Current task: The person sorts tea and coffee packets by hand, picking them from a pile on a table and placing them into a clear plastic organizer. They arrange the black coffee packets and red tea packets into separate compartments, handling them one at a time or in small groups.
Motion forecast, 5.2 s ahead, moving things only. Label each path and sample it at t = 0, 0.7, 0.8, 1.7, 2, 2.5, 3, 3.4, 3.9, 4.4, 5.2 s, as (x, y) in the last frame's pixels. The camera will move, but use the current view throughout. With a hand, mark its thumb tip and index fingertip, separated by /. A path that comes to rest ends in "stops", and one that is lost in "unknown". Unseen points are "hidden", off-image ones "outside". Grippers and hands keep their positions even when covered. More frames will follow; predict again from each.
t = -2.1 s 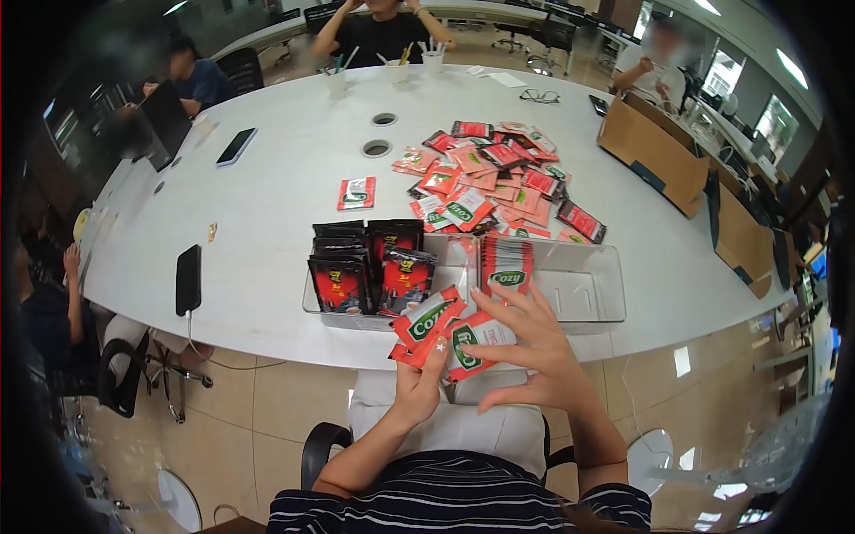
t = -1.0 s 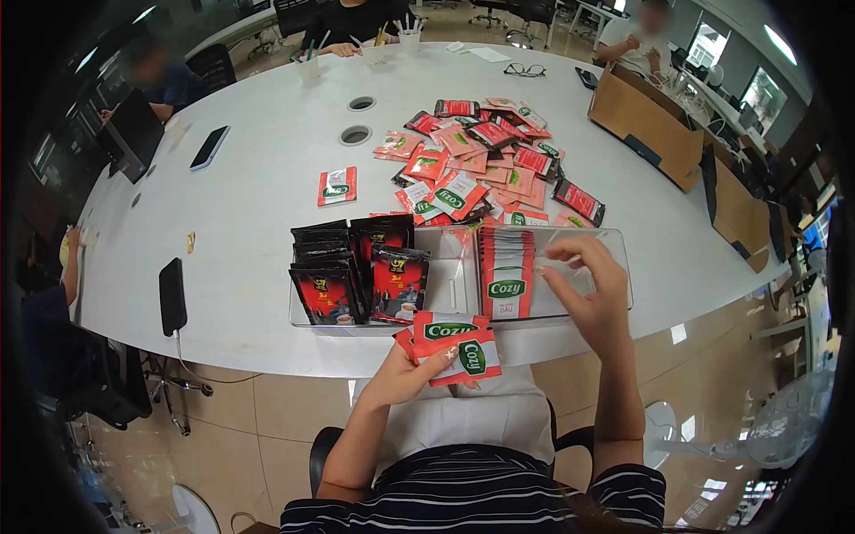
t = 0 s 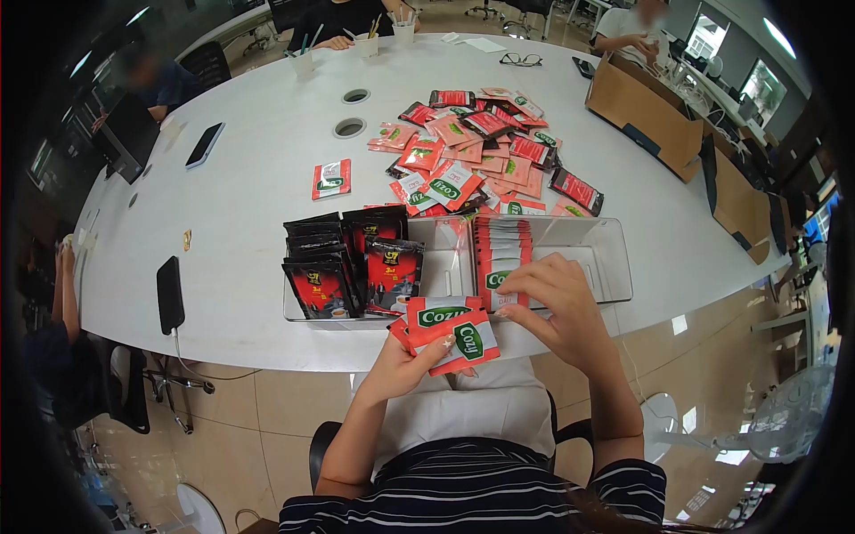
red Cozy tea packet: (461, 343) (475, 327) (501, 303) (503, 274) (503, 273) (507, 269) hidden hidden hidden hidden hidden
red Cozy tea packet: (442, 316) (431, 320) (435, 332) (451, 330) (452, 330) (463, 332) (509, 283) (503, 281) (508, 282) hidden hidden
red Cozy tea packet: hidden hidden hidden hidden hidden hidden (461, 333) (461, 333) (471, 331) (508, 290) (508, 285)
red Cozy tea packet: hidden hidden hidden (400, 335) (401, 334) (409, 336) (410, 337) (410, 337) (418, 340) (439, 358) (455, 347)
left hand: (449, 340)/(456, 330) (421, 339)/(441, 316) (427, 337)/(452, 316) (442, 334)/(465, 319) (445, 335)/(463, 315) (451, 343)/(458, 311) (452, 343)/(462, 319) (453, 342)/(461, 320) (460, 356)/(463, 326) (472, 366)/(470, 355) (471, 375)/(470, 357)
right hand: (498, 322)/(512, 299) (508, 314)/(518, 304) (530, 291)/(540, 282) (520, 315)/(518, 297) (518, 313)/(514, 289) (493, 333)/(497, 297) (536, 286)/(538, 275) (526, 297)/(522, 280) (499, 321)/(504, 304) (525, 279)/(536, 256) (508, 329)/(509, 294)

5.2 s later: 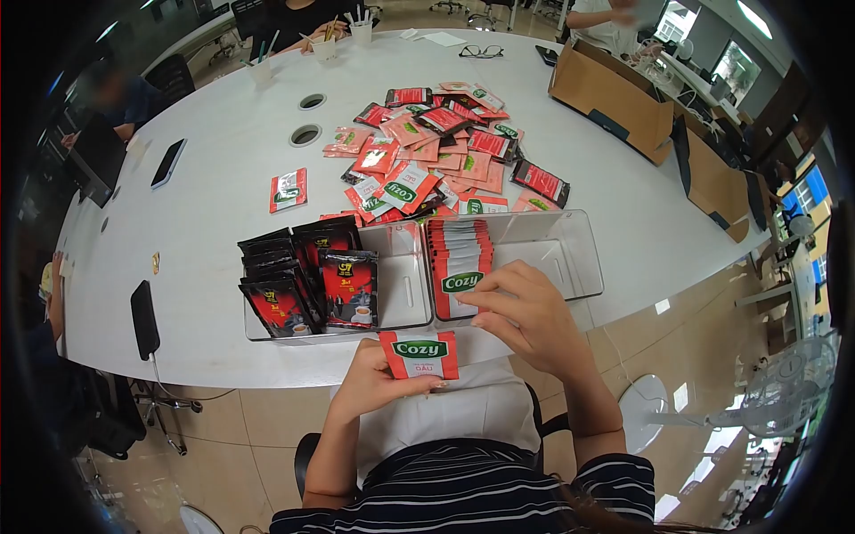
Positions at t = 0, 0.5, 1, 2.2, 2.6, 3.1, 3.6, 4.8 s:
red Cozy tea packet: (419, 355) (490, 273) (469, 290) stops
black and red coffee packet: (540, 182) (540, 182) (540, 182) (540, 182) (540, 182) (543, 168) (492, 143) (464, 143)
left hand: (436, 384)/(434, 366) (441, 380)/(441, 366) (440, 380)/(441, 365) (439, 376)/(444, 363) (437, 374)/(442, 363) (436, 375)/(443, 363) (436, 377)/(443, 367) (425, 378)/(422, 296)
right hand: (468, 336)/(467, 300) (507, 285)/(523, 272) (471, 335)/(475, 306) (475, 330)/(470, 294) (558, 196)/(557, 186) (551, 183)/(555, 172) (510, 165)/(492, 137) (528, 168)/(488, 121)

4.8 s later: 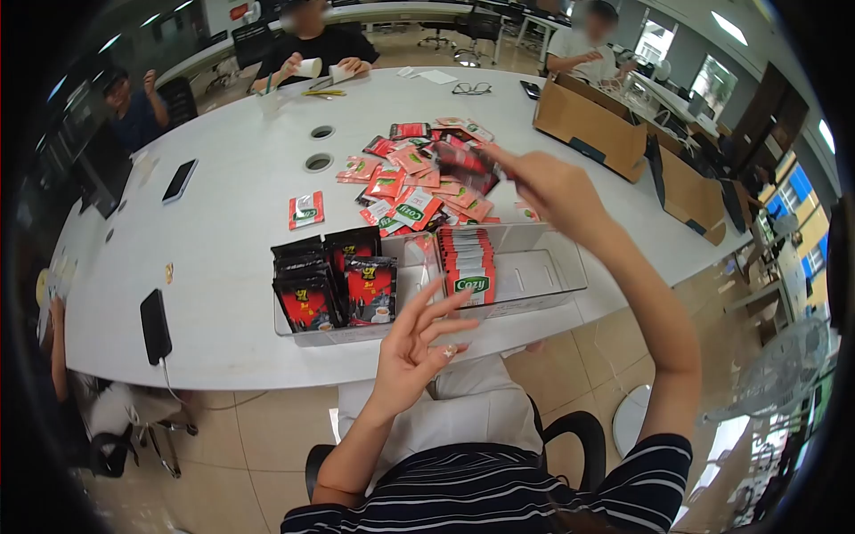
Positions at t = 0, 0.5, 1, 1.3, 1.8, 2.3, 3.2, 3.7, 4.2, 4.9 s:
black and red coffee packet: (470, 166) (448, 257) (445, 242) (417, 287) (393, 261) (380, 303) (360, 294) (348, 274) stops
black and red coffee packet: (464, 170) (323, 347) (305, 342) (301, 343) (300, 349) (301, 349) (304, 350) (304, 340) (308, 333) (364, 245)
black and red coffee packet: hidden (313, 307) (321, 305) (318, 308) (314, 312) hidden hidden hidden (288, 356) (302, 336)
left hand: (452, 343)/(443, 282) (292, 353)/(289, 316) (276, 359)/(277, 329) (273, 363)/(274, 331) (274, 372)/(269, 341) (276, 374)/(273, 339) (280, 375)/(276, 341) (281, 360)/(279, 334) (287, 347)/(298, 322) (303, 335)/(286, 323)
right hand: (520, 184)/(489, 148) (456, 284)/(439, 245) (445, 236)/(442, 203) (429, 297)/(401, 235) (396, 252)/(367, 227) (405, 299)/(373, 269) (366, 297)/(374, 266) (365, 268)/(354, 229) (360, 319)/(329, 319) (392, 224)/(386, 209)

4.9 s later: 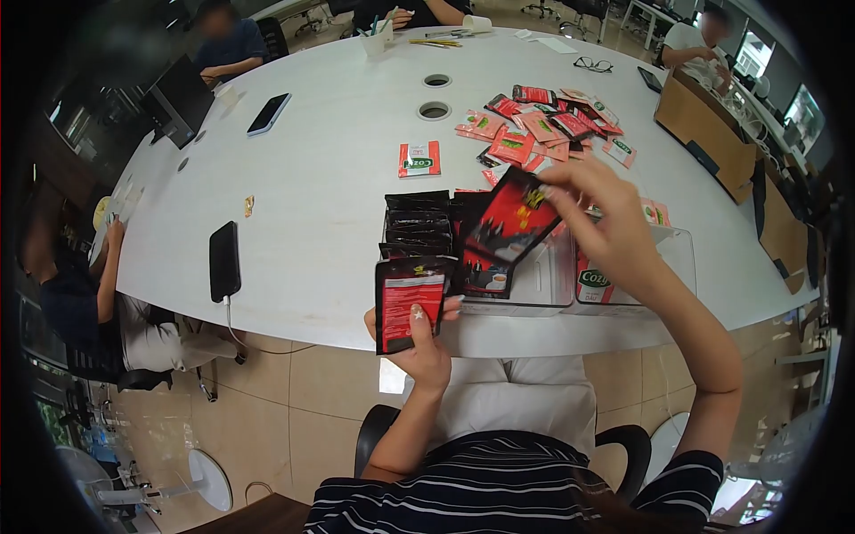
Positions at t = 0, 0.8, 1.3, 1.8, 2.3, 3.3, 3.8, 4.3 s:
black and red coffee packet: (514, 216) (483, 244) (465, 246) hidden hidden hidden hidden hidden
black and red coffee packet: (410, 303) (428, 308) (463, 310) (480, 266) (469, 260) (486, 257) (485, 254) (479, 261)
left hand: (413, 304)/(392, 285) (426, 306)/(411, 290) (412, 330)/(403, 280) (431, 312)/(422, 281) (441, 311)/(447, 288) (437, 308)/(414, 296) (432, 263)/(374, 220) (425, 262)/(381, 223)
right hand: (549, 198)/(544, 180) (495, 255)/(474, 210) (508, 296)/(490, 283) (525, 235)/(517, 215) (489, 299)/(452, 223) (498, 290)/(474, 174) (508, 281)/(484, 175) (504, 264)/(486, 196)

